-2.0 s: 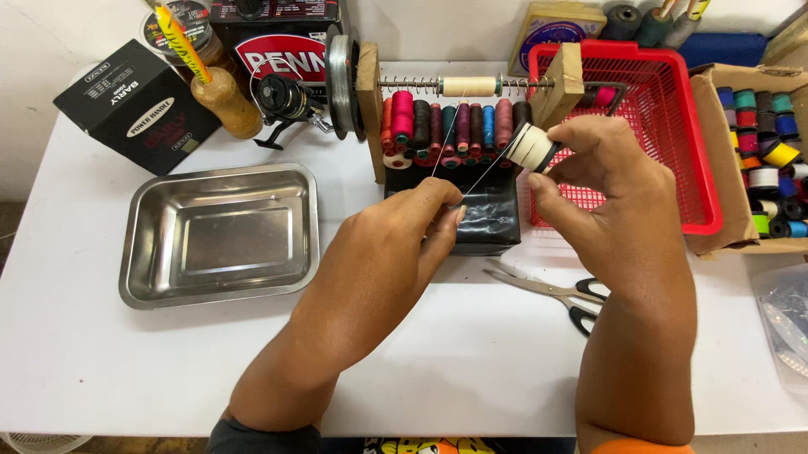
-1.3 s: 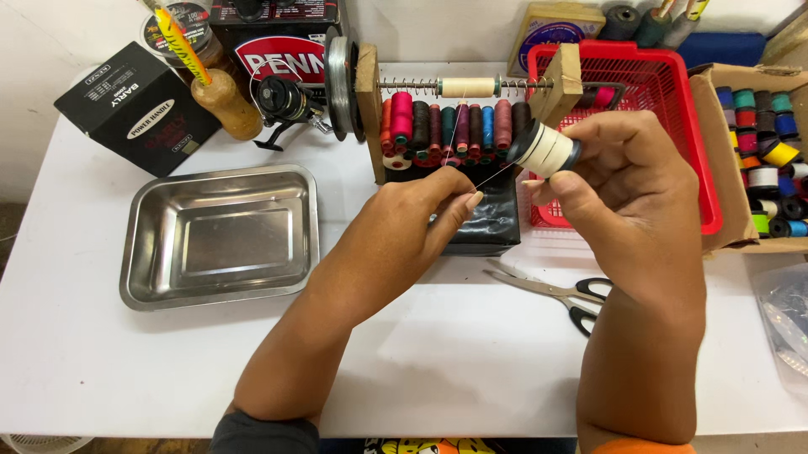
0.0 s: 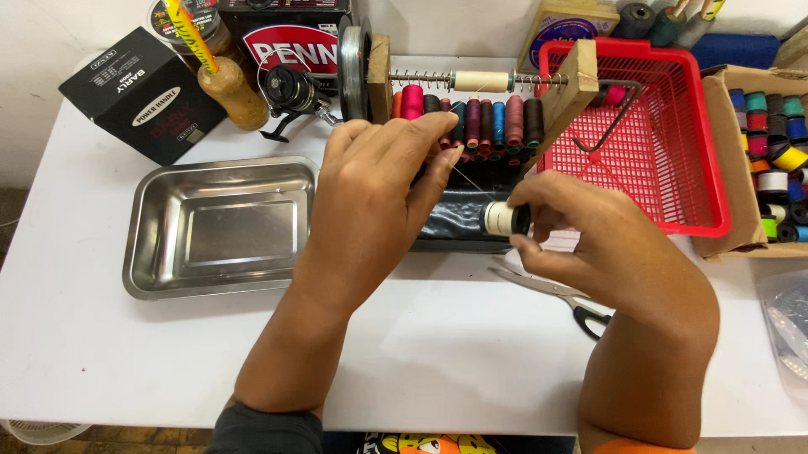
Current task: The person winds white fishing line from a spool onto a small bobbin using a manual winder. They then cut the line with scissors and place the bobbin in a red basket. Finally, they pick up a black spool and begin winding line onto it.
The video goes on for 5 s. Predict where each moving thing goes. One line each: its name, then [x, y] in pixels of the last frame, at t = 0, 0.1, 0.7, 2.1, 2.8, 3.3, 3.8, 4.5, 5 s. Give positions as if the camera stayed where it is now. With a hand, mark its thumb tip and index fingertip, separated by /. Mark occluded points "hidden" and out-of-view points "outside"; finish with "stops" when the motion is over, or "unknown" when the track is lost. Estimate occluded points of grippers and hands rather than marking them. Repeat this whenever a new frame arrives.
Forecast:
small black bobbin with white line: [506, 218] [513, 197] [543, 154] [525, 161] [514, 151] [512, 152] [517, 145] stops
left hand: [455, 149]/[453, 124] [448, 158]/[453, 147] [456, 202]/[455, 202] [505, 180]/[512, 121] [495, 166]/[493, 144] [487, 158]/[494, 137] [481, 158]/[486, 133] [489, 164]/[488, 147] [492, 167]/[491, 155]
right hand: [525, 249]/[512, 214] [529, 232]/[521, 197] [553, 185]/[557, 149] [562, 153]/[529, 159] [515, 169]/[519, 131] [521, 172]/[522, 128] [516, 171]/[522, 128] [523, 168]/[522, 128] [533, 163]/[525, 131]

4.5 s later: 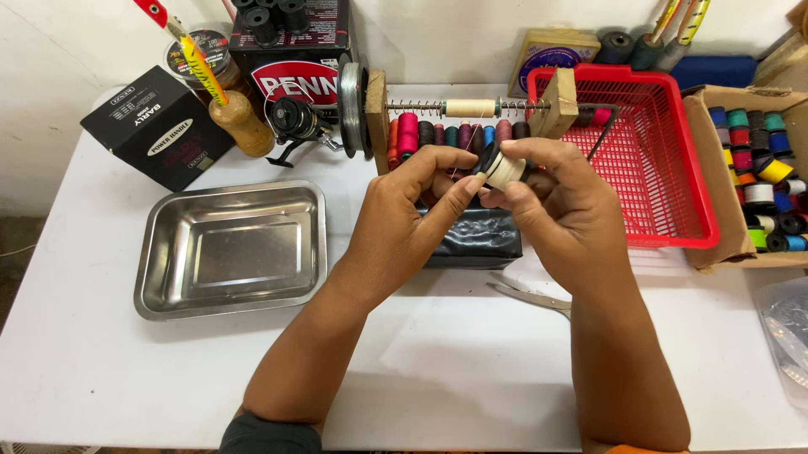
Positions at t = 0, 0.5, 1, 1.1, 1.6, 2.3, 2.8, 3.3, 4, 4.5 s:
small black bobbin with white line: [501, 169] [505, 168] [505, 167] [503, 166] [504, 168] [500, 169] [522, 158] [526, 161] [536, 147] [525, 174]
left hand: [476, 184]/[476, 168] [479, 186]/[478, 175] [477, 188]/[477, 172] [477, 187]/[477, 171] [481, 191]/[483, 173] [477, 193]/[488, 159] [485, 201]/[497, 161] [491, 207]/[504, 168] [486, 198]/[491, 179] [474, 187]/[482, 165]
right hand: [508, 186]/[505, 150] [518, 181]/[508, 153] [518, 178]/[509, 148] [519, 178]/[507, 150] [509, 187]/[501, 150] [512, 181]/[498, 149] [508, 172]/[516, 138] [515, 169]/[522, 146] [538, 165]/[552, 132] [554, 168]/[533, 166]

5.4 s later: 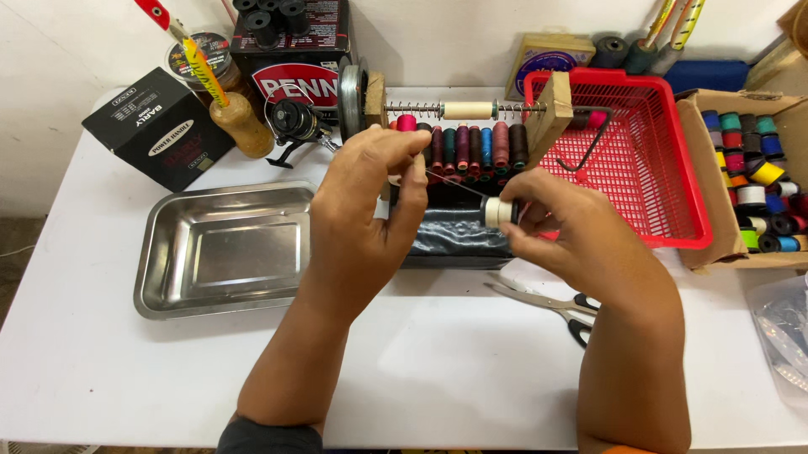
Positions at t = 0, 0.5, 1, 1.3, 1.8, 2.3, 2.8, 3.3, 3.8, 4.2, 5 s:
small black bobbin with white line: [500, 213] [544, 153] [556, 154] [532, 187] [455, 281] [502, 194] [551, 149] [538, 184] [488, 284] [495, 221] [543, 155]
left hand: [415, 166]/[423, 143] [436, 245]/[443, 235] [449, 228]/[443, 240] [453, 211]/[455, 218] [404, 148]/[412, 156] [423, 219]/[427, 211] [453, 248]/[446, 248] [458, 209]/[458, 216] [431, 155]/[435, 164] [424, 188]/[430, 186] [453, 237]/[446, 244]
right hand: [505, 233]/[502, 212] [542, 173]/[558, 147] [557, 173]/[577, 146] [540, 210]/[552, 173] [468, 299]/[462, 281] [505, 220]/[511, 194] [549, 171]/[571, 145] [548, 203]/[560, 169] [503, 301]/[491, 274] [500, 242]/[502, 225] [543, 175]/[566, 150]

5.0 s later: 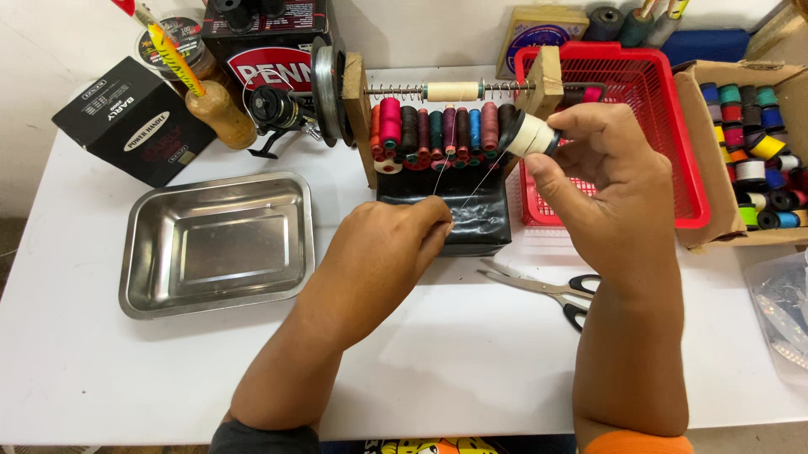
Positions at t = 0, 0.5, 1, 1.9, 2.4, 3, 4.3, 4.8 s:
small black bobbin with white line: [532, 136] [497, 185] [472, 234] [516, 151] [519, 150] [489, 223] [506, 154] [506, 151]
left hand: [440, 226]/[433, 234] [440, 196]/[437, 200] [421, 155]/[426, 165] [436, 228]/[431, 230] [448, 216]/[444, 221] [444, 180]/[442, 188] [432, 226]/[426, 230] [436, 231]/[428, 231]
right hand: [532, 158]/[555, 130] [509, 208]/[517, 168] [482, 256]/[479, 230] [518, 174]/[532, 143] [522, 170]/[542, 140] [508, 241]/[502, 206] [509, 177]/[505, 131] [507, 177]/[524, 125]

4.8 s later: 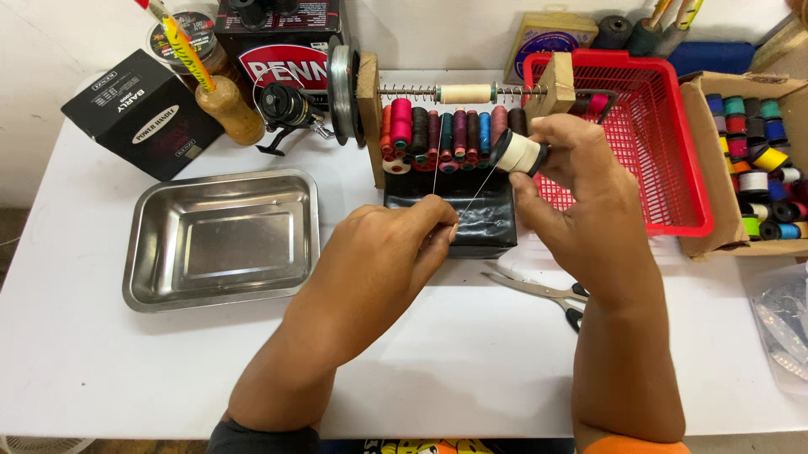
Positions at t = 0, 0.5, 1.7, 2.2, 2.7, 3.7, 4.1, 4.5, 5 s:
small black bobbin with white line: [519, 154] [524, 167] [493, 191] [529, 152] [521, 172] [487, 209] [517, 167] [535, 155] [517, 181]
left hand: [447, 231]/[439, 231] [456, 208]/[457, 211] [427, 192]/[431, 190] [444, 221]/[439, 224] [461, 206]/[464, 207] [416, 180]/[426, 172] [438, 224]/[437, 224] [450, 226]/[442, 228] [459, 210]/[462, 211]
right hand: [518, 180]/[538, 129] [535, 179]/[545, 147] [496, 221]/[510, 187] [524, 180]/[560, 144] [527, 197]/[558, 161] [493, 238]/[503, 208] [517, 198]/[545, 158] [533, 180]/[573, 149] [527, 200]/[554, 170]

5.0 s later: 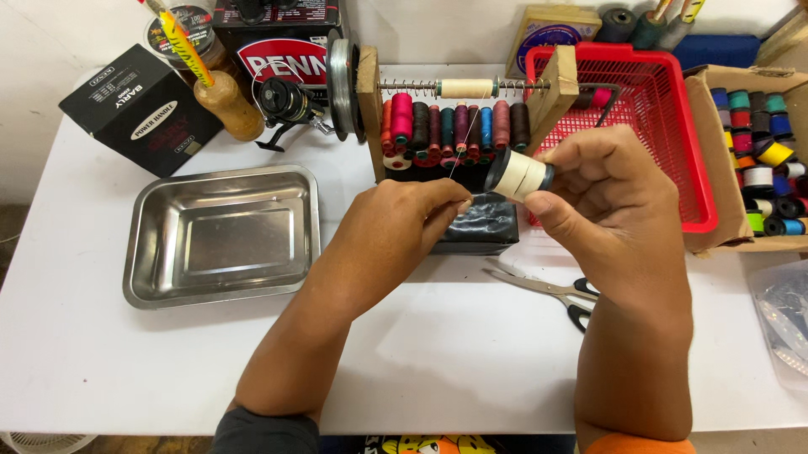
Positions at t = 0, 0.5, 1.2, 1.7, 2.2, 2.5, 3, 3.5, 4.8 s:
small black bobbin with white line: [519, 177] [487, 253] [509, 201] [482, 180] [469, 199] [462, 229] [454, 276] [444, 288] [452, 278]
left hand: [460, 206]/[463, 207] [459, 173]/[463, 174] [479, 206]/[475, 228] [448, 196]/[474, 153] [427, 182]/[441, 186] [436, 194]/[452, 201] [412, 219]/[447, 217] [431, 245]/[449, 237] [452, 220]/[462, 228]
right hand: [529, 196]/[557, 165] [508, 277]/[506, 230] [512, 228]/[526, 202] [488, 214]/[503, 184] [482, 222]/[486, 189] [474, 256]/[471, 219] [465, 298]/[464, 277] [453, 306]/[451, 277] [464, 278]/[458, 270]

